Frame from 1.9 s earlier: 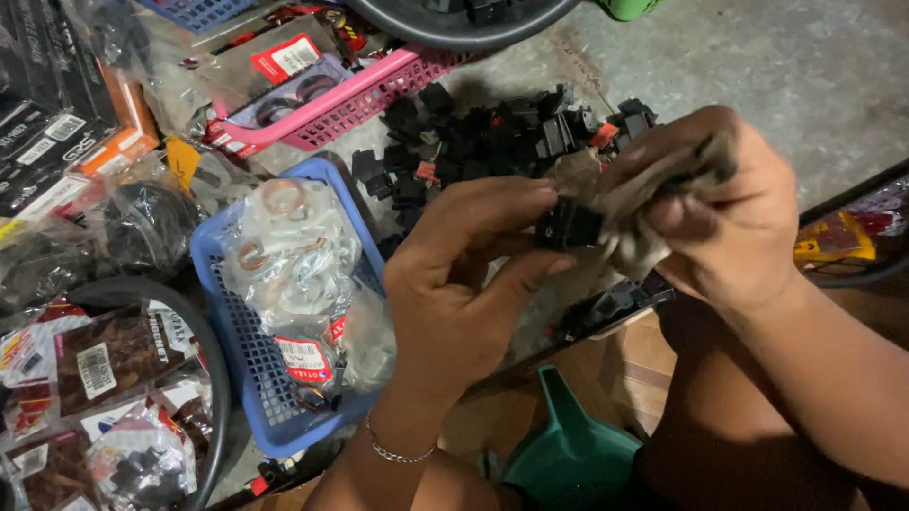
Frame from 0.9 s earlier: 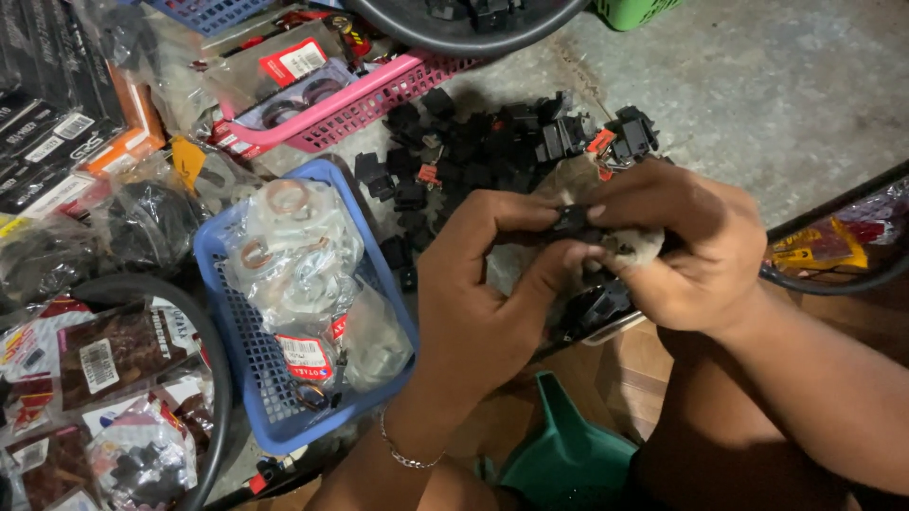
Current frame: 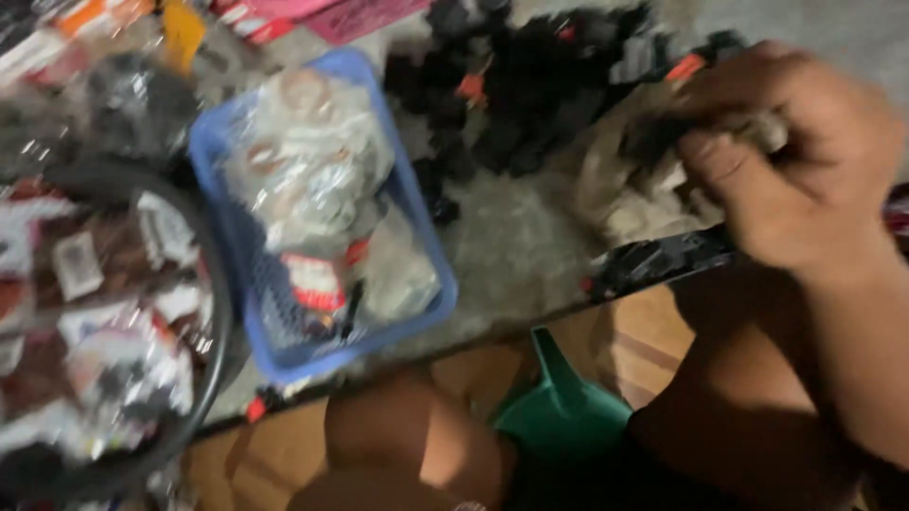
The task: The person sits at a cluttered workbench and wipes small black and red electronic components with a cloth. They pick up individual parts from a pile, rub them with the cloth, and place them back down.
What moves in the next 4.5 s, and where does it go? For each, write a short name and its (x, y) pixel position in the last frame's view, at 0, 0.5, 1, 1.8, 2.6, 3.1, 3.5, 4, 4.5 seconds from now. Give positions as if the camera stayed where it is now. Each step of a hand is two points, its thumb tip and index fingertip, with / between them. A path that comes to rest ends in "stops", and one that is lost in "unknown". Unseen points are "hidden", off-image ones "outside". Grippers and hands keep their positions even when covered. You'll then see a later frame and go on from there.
beige wiping cloth: (653, 170) (699, 220) (610, 213) (678, 138) (775, 103) (838, 79) (833, 101) (624, 207) (630, 215)
small black switch: (656, 138) (610, 184) (592, 259) (570, 345) (588, 319) (602, 300) stops
small black switch: hidden hidden hidden hidden hidden (587, 223) (637, 171) (603, 186) (571, 201)
left hand: (651, 261)/(650, 236) (621, 213)/(630, 139) (589, 241)/(610, 194) (586, 360)/(595, 338) (590, 303)/(582, 274) (593, 237)/(595, 221) (612, 201)/(612, 168) (593, 232)/(604, 189) (607, 242)/(601, 156)
right hand: (697, 136)/(715, 103) (655, 228)/(667, 190) (636, 233)/(653, 193) (773, 47)/(809, 21) unknown

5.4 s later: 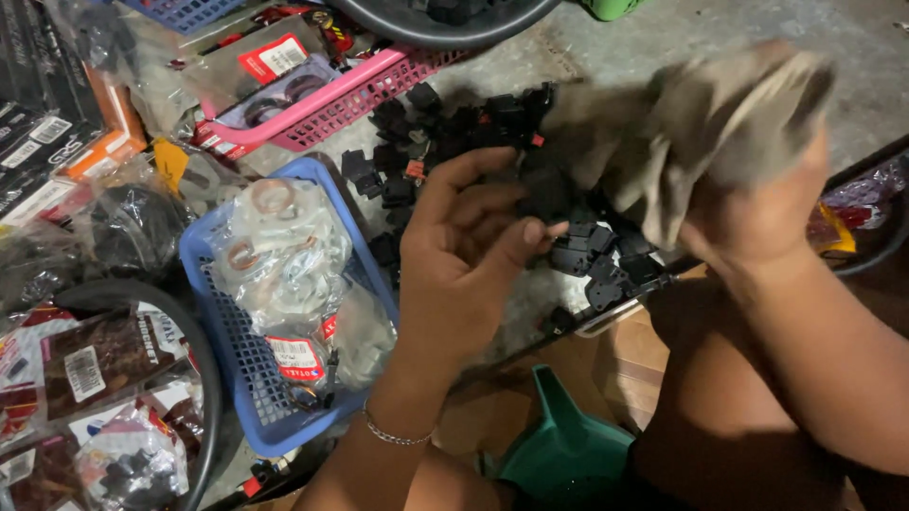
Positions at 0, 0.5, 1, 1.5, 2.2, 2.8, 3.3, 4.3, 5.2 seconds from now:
beige wiping cloth: (703, 128) (606, 240) (598, 251) (605, 246) (669, 151) (687, 112) (679, 107) (696, 93) (585, 249)
small black switch: (547, 193) (546, 216) hidden hidden (551, 326) hidden hidden hidden hidden
left hand: (535, 236)/(505, 160) (544, 244)/(530, 192) (550, 246)/(541, 187) (557, 244)/(556, 214) (554, 336)/(566, 327) (541, 323)/(535, 298) (552, 326)/(551, 307) (562, 251)/(566, 208) (568, 257)/(545, 203)
right hand: (725, 112)/(703, 90) (618, 234)/(611, 168) (575, 241)/(561, 227) (581, 252)/(579, 219) (709, 79)/(704, 90) (746, 49)/(738, 36) (727, 73)/(710, 52) (760, 66)/(750, 63) (597, 260)/(578, 226)

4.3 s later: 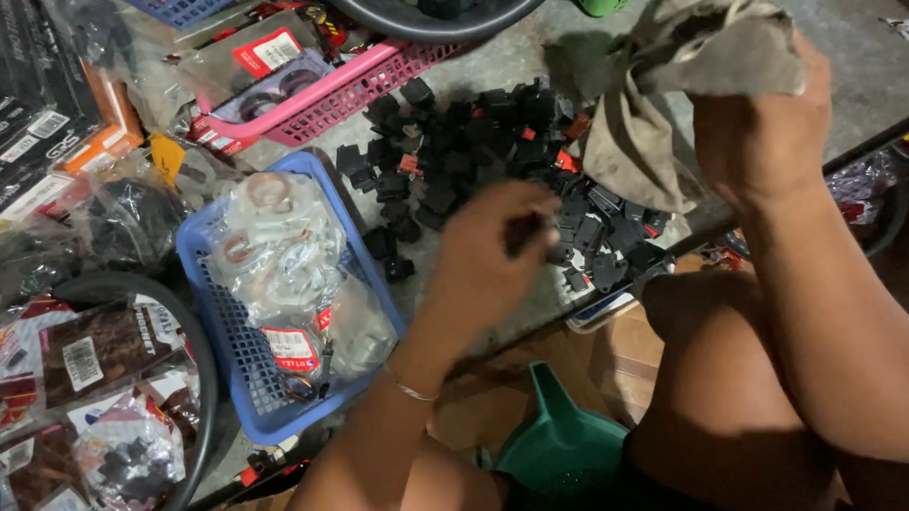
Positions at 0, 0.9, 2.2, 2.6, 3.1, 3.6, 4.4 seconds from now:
beige wiping cloth: (675, 85) (565, 242) (581, 246) (587, 242) (604, 212) (635, 185) (583, 211)
black switch with red button: (524, 231) hidden hidden hidden (532, 213) (530, 193) (524, 210)
left hand: (547, 245)/(549, 203) (548, 250)/(525, 197) (541, 238)/(544, 217) (534, 249)/(551, 216) (527, 244)/(522, 220) (528, 232)/(519, 225) (523, 251)/(510, 246)
right hand: (736, 57)/(726, 54) (577, 253)/(557, 219) (581, 235)/(568, 215) (594, 235)/(583, 223) (605, 205)/(605, 162) (669, 184)/(628, 146) (580, 193)/(605, 167)

